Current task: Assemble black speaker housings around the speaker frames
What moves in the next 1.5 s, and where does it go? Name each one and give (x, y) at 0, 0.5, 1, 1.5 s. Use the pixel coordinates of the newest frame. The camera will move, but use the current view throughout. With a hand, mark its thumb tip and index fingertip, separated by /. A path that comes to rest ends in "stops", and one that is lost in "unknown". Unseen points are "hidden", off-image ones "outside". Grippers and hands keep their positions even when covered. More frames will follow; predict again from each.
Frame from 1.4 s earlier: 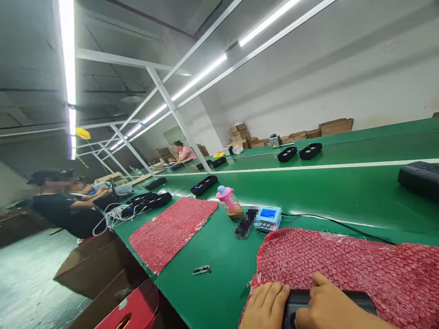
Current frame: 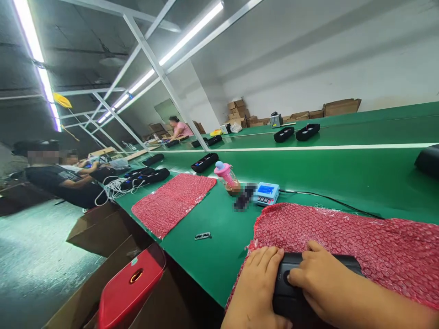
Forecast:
right hand: (302, 289)/(298, 291) (313, 289)/(295, 285) (324, 290)/(306, 292) (331, 285)/(324, 295)

